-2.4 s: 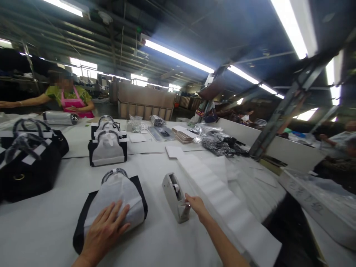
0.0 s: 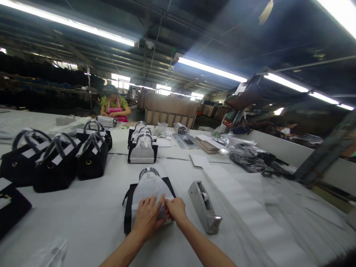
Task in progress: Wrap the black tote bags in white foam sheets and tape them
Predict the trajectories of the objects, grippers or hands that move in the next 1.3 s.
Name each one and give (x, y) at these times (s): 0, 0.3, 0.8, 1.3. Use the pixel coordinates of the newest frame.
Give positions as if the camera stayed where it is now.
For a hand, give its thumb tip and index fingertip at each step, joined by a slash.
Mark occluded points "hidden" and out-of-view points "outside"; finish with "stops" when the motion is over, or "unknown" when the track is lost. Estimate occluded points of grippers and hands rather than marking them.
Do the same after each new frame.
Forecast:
strip of clear tape: (165, 202) (166, 209) (170, 209) (170, 207)
right hand: (165, 198)/(166, 206) (166, 204)/(167, 210) (169, 210)/(172, 208) (175, 215)/(174, 215)

